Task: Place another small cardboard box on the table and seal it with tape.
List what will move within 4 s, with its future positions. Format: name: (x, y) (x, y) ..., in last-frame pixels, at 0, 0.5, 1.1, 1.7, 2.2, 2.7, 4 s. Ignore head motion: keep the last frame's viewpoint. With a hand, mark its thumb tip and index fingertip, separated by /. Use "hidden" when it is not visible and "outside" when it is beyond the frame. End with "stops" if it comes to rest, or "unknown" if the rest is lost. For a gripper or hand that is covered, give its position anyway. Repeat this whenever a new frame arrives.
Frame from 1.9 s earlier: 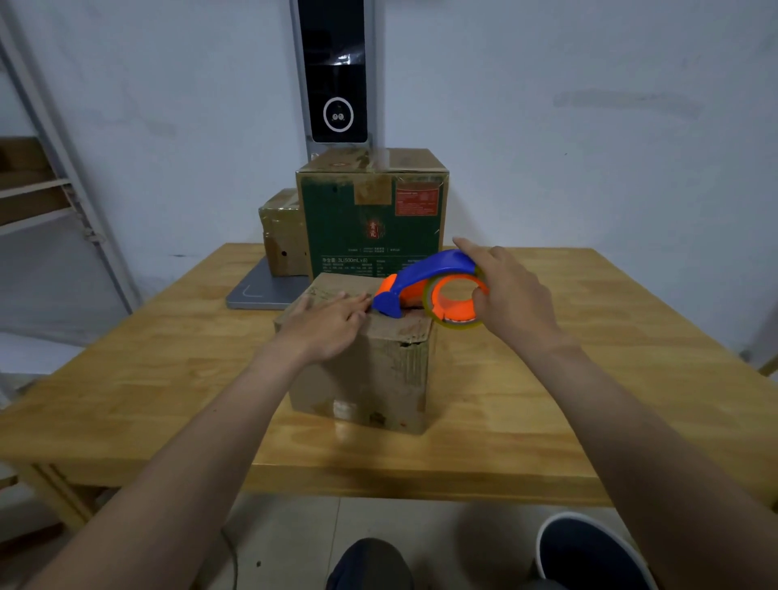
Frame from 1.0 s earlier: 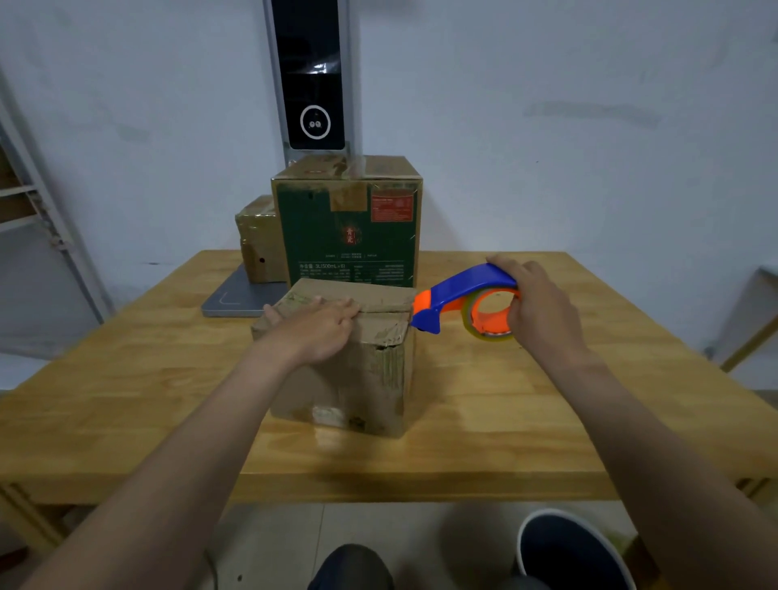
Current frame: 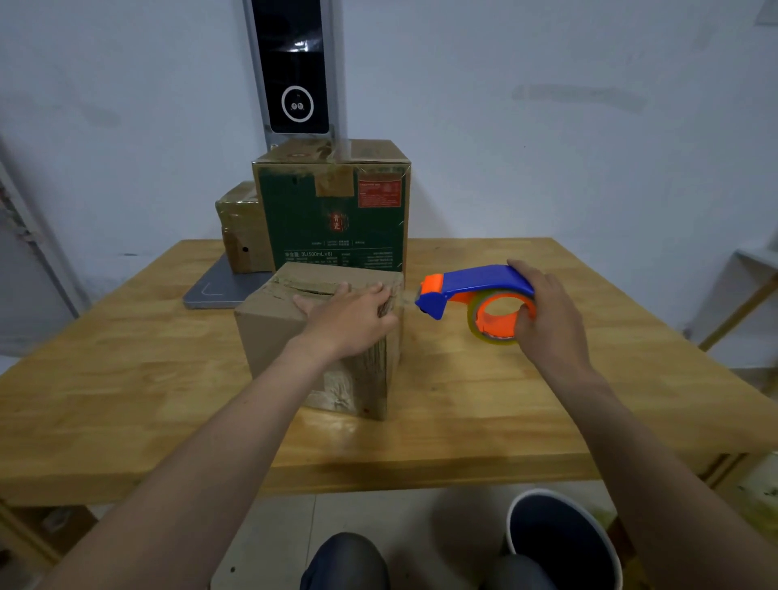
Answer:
small brown cardboard box: (320, 338) (320, 339) (321, 341) (322, 339) (350, 338) (345, 323) (387, 320)
blue and orange tape dispenser: (483, 300) (492, 312) (492, 320) (468, 323) (464, 396) stops
left hand: (395, 308)/(391, 279) (394, 307)/(390, 280) (395, 308)/(391, 282) (398, 307)/(413, 298) (389, 325)/(401, 303) (305, 305)/(349, 299) (386, 311)/(382, 290)
right hand: (532, 314)/(514, 261) (537, 329)/(520, 276) (536, 340)/(523, 284) (516, 319)/(487, 281) (492, 383)/(474, 373) (402, 303)/(397, 274) (457, 312)/(442, 303)

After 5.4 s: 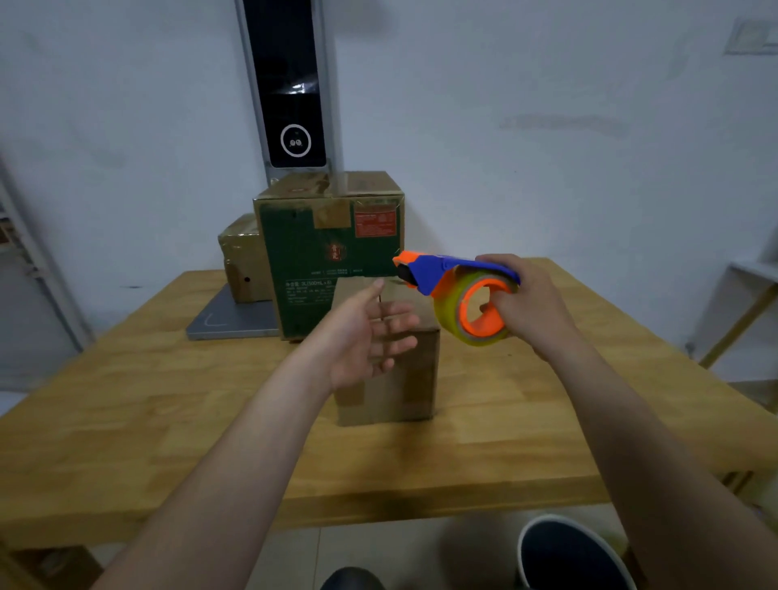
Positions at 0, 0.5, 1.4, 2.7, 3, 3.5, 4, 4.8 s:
small brown cardboard box: (388, 355) (388, 355) (388, 355) (383, 345) (385, 346) (382, 344) (383, 343) (388, 340)
blue and orange tape dispenser: (463, 293) (444, 296) (460, 317) (439, 314) (440, 314) (435, 314) (441, 314) (475, 317)
left hand: (385, 283)/(414, 311) (385, 278)/(400, 299) (318, 317)/(325, 337) (322, 315)/(304, 310) (361, 316)/(322, 290) (346, 322)/(312, 302) (356, 314)/(320, 297) (402, 312)/(365, 271)
right hand: (497, 299)/(475, 258) (478, 297)/(460, 259) (510, 333)/(494, 276) (485, 325)/(471, 279) (484, 326)/(472, 279) (479, 327)/(466, 280) (489, 329)/(472, 273) (520, 334)/(501, 283)

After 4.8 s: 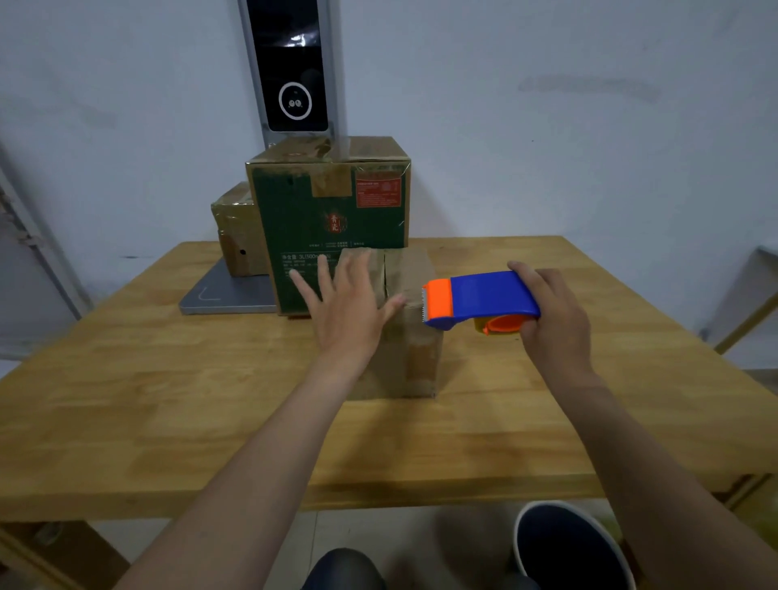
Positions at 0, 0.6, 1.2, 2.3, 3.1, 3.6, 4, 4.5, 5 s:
small brown cardboard box: (387, 324) (366, 324) (368, 324) (370, 323) (371, 326) (372, 324) stops
blue and orange tape dispenser: (484, 302) (455, 311) (513, 315) (493, 395) (472, 399) stops
left hand: (403, 293)/(363, 247) (378, 282)/(367, 247) (379, 282)/(370, 260) (441, 309)/(405, 259) (352, 316)/(361, 303) (342, 305)/(341, 297) (342, 307)/(315, 282) (377, 305)/(378, 294) (341, 319)/(352, 296)
right hand: (532, 320)/(514, 264) (504, 329)/(487, 270) (567, 340)/(549, 276) (517, 385)/(510, 366) (377, 303)/(368, 301) (412, 307)/(417, 294) (417, 317)/(415, 339) (380, 305)/(374, 294) (397, 315)/(392, 296)

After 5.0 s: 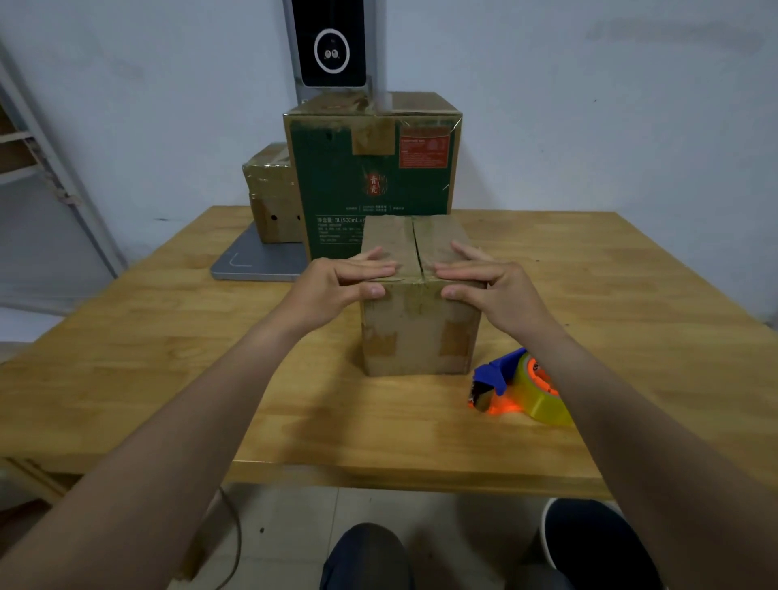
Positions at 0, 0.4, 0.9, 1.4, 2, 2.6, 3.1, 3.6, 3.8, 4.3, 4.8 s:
small brown cardboard box: (418, 297) (418, 297) (397, 307) (374, 331) (334, 330) (414, 305) stops
blue and orange tape dispenser: (521, 387) (521, 387) (521, 387) (521, 387) (521, 387) (521, 387) (530, 384) (540, 371) (539, 300) (508, 254) (502, 261)
left hand: (381, 294)/(393, 269) (368, 281)/(393, 272) (359, 272)/(379, 249) (362, 332)/(389, 300) (443, 320)/(422, 300) (368, 283)/(381, 269) (440, 294)/(468, 267) (434, 244)/(452, 236) (407, 256)/(415, 271) (411, 256)/(429, 284) (398, 266)/(400, 288)
right hand: (443, 292)/(438, 270) (478, 283)/(471, 259) (474, 300)/(457, 290) (407, 273)/(404, 248) (404, 278)/(391, 268) (431, 295)/(435, 266) (557, 369)/(542, 331) (570, 347)/(558, 325) (585, 288)/(584, 254) (552, 255)/(554, 186) (565, 270)/(552, 198)

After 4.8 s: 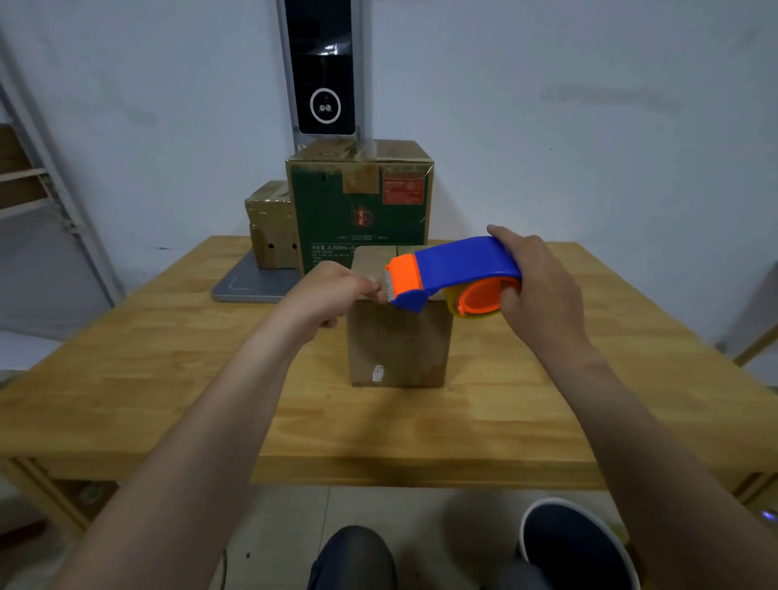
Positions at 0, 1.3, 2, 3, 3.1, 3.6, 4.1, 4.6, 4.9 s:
small brown cardboard box: (399, 319) (399, 319) (401, 306) (400, 302) stops
blue and orange tape dispenser: (457, 275) (446, 282) (449, 277) (448, 277) (451, 276) (459, 277) (492, 271) (488, 281) (477, 283)
left hand: (380, 282)/(382, 299) (341, 290)/(338, 301) (370, 282)/(354, 269) (379, 276)/(369, 254) (380, 276)/(360, 248) (385, 277)/(375, 257) (385, 278)/(378, 266) (374, 277)/(374, 265) (395, 278)/(389, 271)
right hand: (510, 284)/(496, 229) (495, 296)/(476, 245) (493, 297)/(473, 245) (493, 300)/(476, 241) (494, 297)/(486, 236) (504, 295)/(494, 241) (540, 290)/(529, 235) (531, 305)/(520, 249) (519, 308)/(507, 254)

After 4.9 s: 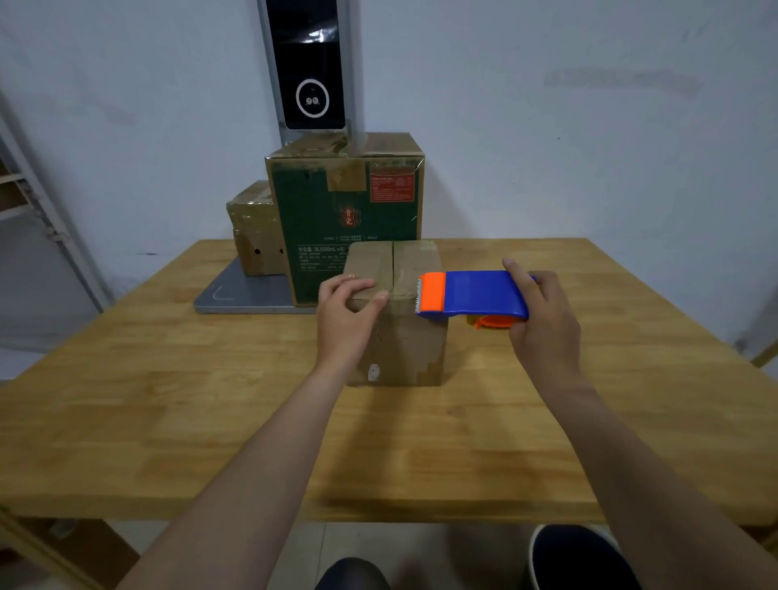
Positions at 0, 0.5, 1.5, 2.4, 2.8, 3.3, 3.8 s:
small brown cardboard box: (393, 315) (383, 316) (385, 315) (386, 314) (370, 318) (357, 321) (357, 321)
blue and orange tape dispenser: (477, 298) (471, 299) (484, 292) (514, 295) (477, 314) (489, 320) (468, 328)
left hand: (383, 291)/(377, 283) (380, 295)/(364, 281) (416, 290)/(399, 258) (416, 289)/(402, 266) (398, 286)/(391, 271) (389, 284)/(392, 272) (408, 299)/(390, 274)
right hand: (525, 322)/(511, 262) (523, 321)/(505, 257) (538, 313)/(511, 249) (566, 316)/(545, 252) (521, 337)/(502, 277) (539, 348)/(521, 281) (522, 319)/(484, 271)

